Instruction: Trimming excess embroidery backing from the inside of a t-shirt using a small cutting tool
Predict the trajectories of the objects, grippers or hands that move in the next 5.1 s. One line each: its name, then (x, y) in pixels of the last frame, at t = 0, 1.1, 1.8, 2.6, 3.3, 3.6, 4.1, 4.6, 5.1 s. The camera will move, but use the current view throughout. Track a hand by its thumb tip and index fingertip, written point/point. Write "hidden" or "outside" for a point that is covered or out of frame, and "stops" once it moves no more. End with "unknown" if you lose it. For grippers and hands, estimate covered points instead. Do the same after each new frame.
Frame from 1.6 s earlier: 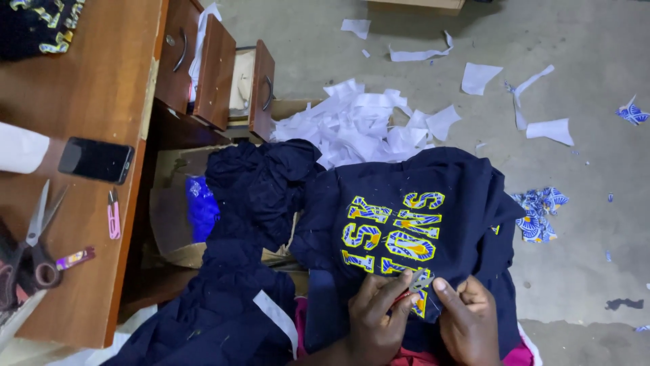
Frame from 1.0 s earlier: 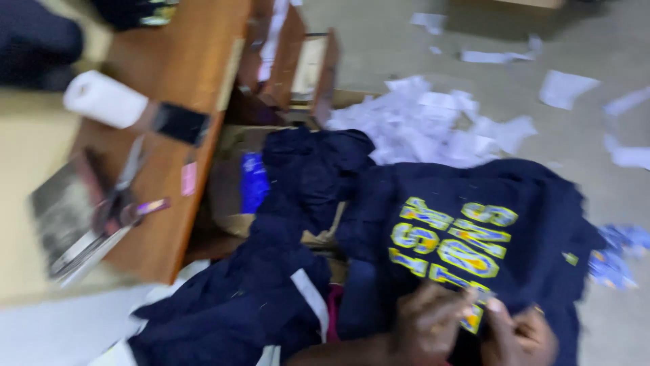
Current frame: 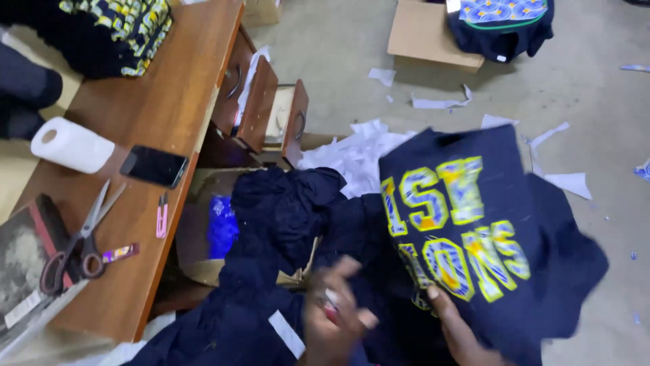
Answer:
navy t-shirt with yellow and blue lettering: (482, 232) (447, 252) (454, 253) (453, 256) (452, 260) (454, 255) (448, 256) stops
small red-handled thread snips: (331, 305) (404, 292) (414, 286) (418, 285) (417, 286) (417, 289) (415, 288) (419, 290) (422, 292)
left hand: (365, 313)/(361, 284) (416, 294)/(405, 255) (412, 300)/(415, 274) (413, 299)/(419, 270) (412, 298)/(422, 273) (410, 303)/(415, 275) (412, 301)/(415, 274) (413, 304)/(419, 276) (414, 303)/(424, 277)
right hand: (442, 318)/(440, 299) (446, 319)/(437, 292) (461, 333)/(447, 284) (450, 344)/(435, 317) (450, 346)/(438, 323) (455, 339)/(438, 301) (447, 349)/(439, 338) (444, 338)/(437, 328) (441, 340)/(440, 313)

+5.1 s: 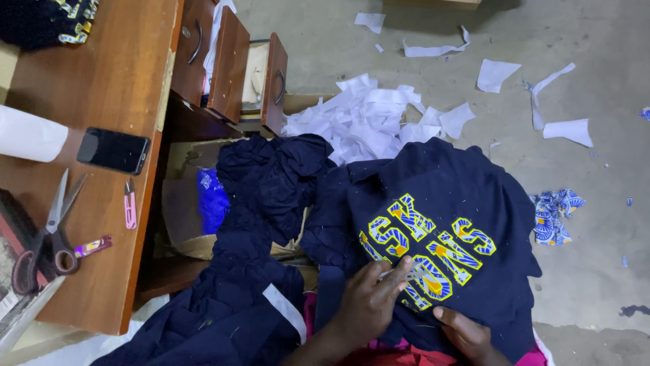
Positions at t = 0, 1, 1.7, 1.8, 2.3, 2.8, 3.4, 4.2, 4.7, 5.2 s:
small red-handled thread snips: (409, 273) (404, 269) (406, 270) (410, 271) (420, 281) (422, 275) (418, 266) (422, 268) stops
left hand: (403, 285)/(410, 259) (399, 280)/(408, 256) (399, 282)/(408, 259) (399, 280)/(413, 260) (412, 293)/(422, 268) (416, 288)/(425, 264) (408, 274)/(425, 263) (410, 275)/(422, 263) (408, 273)/(425, 265) (413, 273)/(428, 260)
right hand: (438, 315)/(436, 288) (440, 323)/(437, 294) (436, 322)/(432, 291) (436, 319)/(431, 287) (463, 285)/(446, 265) (443, 306)/(449, 281) (457, 309)/(447, 294) (461, 312)/(451, 295) stops

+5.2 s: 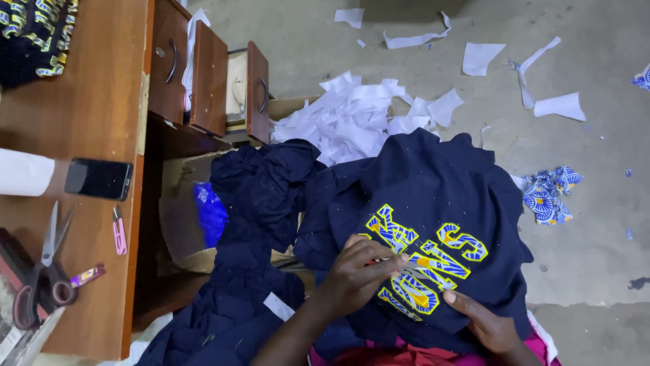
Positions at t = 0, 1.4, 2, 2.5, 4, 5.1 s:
small red-handled thread snips: (406, 267) (425, 280) (424, 277) (425, 282) stops
left hand: (395, 276)/(407, 262) (405, 284)/(426, 277) (409, 285)/(427, 278) (411, 289)/(429, 280) stops
right hand: (455, 311)/(446, 292) (464, 312)/(460, 288) (462, 307)/(459, 286) (460, 310)/(459, 289) (453, 301)/(455, 278) (453, 306)/(457, 282)

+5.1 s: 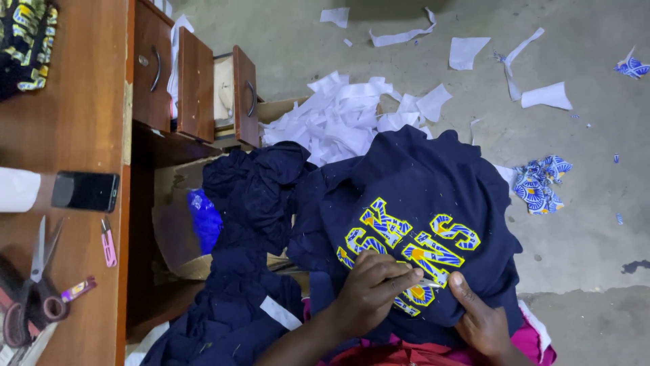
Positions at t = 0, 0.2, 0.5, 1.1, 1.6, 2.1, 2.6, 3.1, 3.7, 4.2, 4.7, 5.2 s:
small red-handled thread snips: (420, 280) (410, 271) (418, 273) (410, 271) (412, 272) (411, 271) (409, 267) (406, 266) (398, 266) (403, 267) (412, 277) (402, 260)
left hand: (406, 284)/(421, 272) (401, 280)/(411, 262) (400, 282)/(415, 268) (403, 278)/(409, 261) (401, 281)/(410, 263) (406, 279)/(416, 262) (397, 273)/(413, 262) (398, 273)/(410, 260) (390, 273)/(400, 260) (389, 274)/(406, 261) (391, 278)/(407, 269) (391, 271)/(402, 255)
right hand: (447, 300)/(450, 276) (447, 295)/(448, 273) (450, 294)/(444, 272) (438, 299)/(432, 280) (433, 302)/(445, 273) (430, 306)/(436, 274) (434, 301)/(439, 276) (437, 305)/(438, 280) (440, 317)/(444, 274) (441, 313)/(462, 264) (445, 322)/(450, 275) (446, 289)/(441, 271)

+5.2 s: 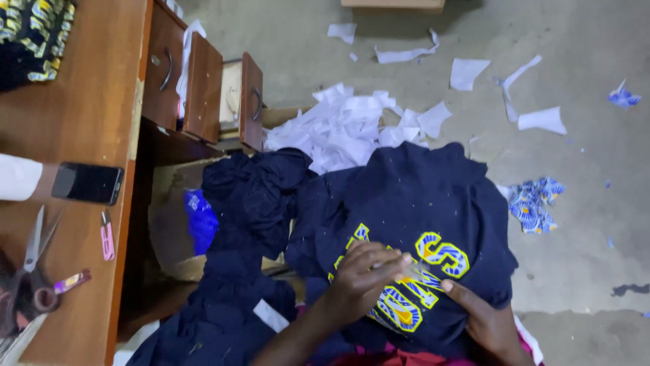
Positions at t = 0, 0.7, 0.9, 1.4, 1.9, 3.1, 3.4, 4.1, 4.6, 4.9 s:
navy t-shirt with yellow and blue lettering: (416, 236) (424, 245) (426, 248) (423, 242) (422, 241) (420, 244) (420, 244) (416, 240) (427, 231) (424, 226)
small red-handled thread snips: (408, 268) (410, 273) (411, 272) (413, 270) (417, 271) (414, 268) (421, 265) (436, 280) (400, 251) (402, 285)
left hand: (396, 278)/(408, 263) (399, 278)/(410, 262) (403, 277)/(411, 261) (397, 279)/(413, 264) (401, 278)/(418, 265) (409, 278)/(418, 258) (412, 271)/(422, 255) (425, 288)/(436, 272) (395, 265)/(400, 247) (396, 293)/(401, 274)
right hand: (449, 300)/(445, 281) (451, 308)/(442, 280) (455, 316)/(445, 294) (447, 309)/(445, 281) (445, 308)/(448, 280) (440, 315)/(447, 287) (437, 315)/(442, 289) (439, 305)/(438, 283) (436, 307)/(426, 289) (444, 301)/(443, 281)

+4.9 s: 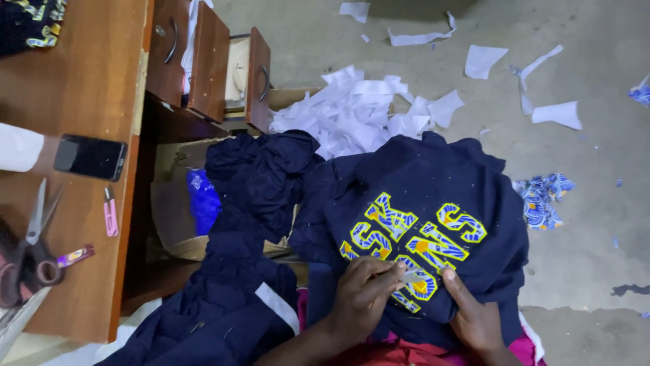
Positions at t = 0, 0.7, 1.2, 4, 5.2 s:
navy t-shirt with yellow and blue lettering: (427, 219) (432, 221) (430, 217) hidden (488, 216)
small red-handled thread snips: (405, 277) (408, 270) (415, 284) (376, 244) (356, 277)
left hand: (398, 284)/(405, 266) (398, 279)/(408, 266) (407, 293)/(417, 280) (380, 254)/(383, 234) (356, 289)/(354, 270)
right hand: (443, 294)/(443, 274) (447, 293)/(450, 270) (450, 284)/(452, 262) unknown

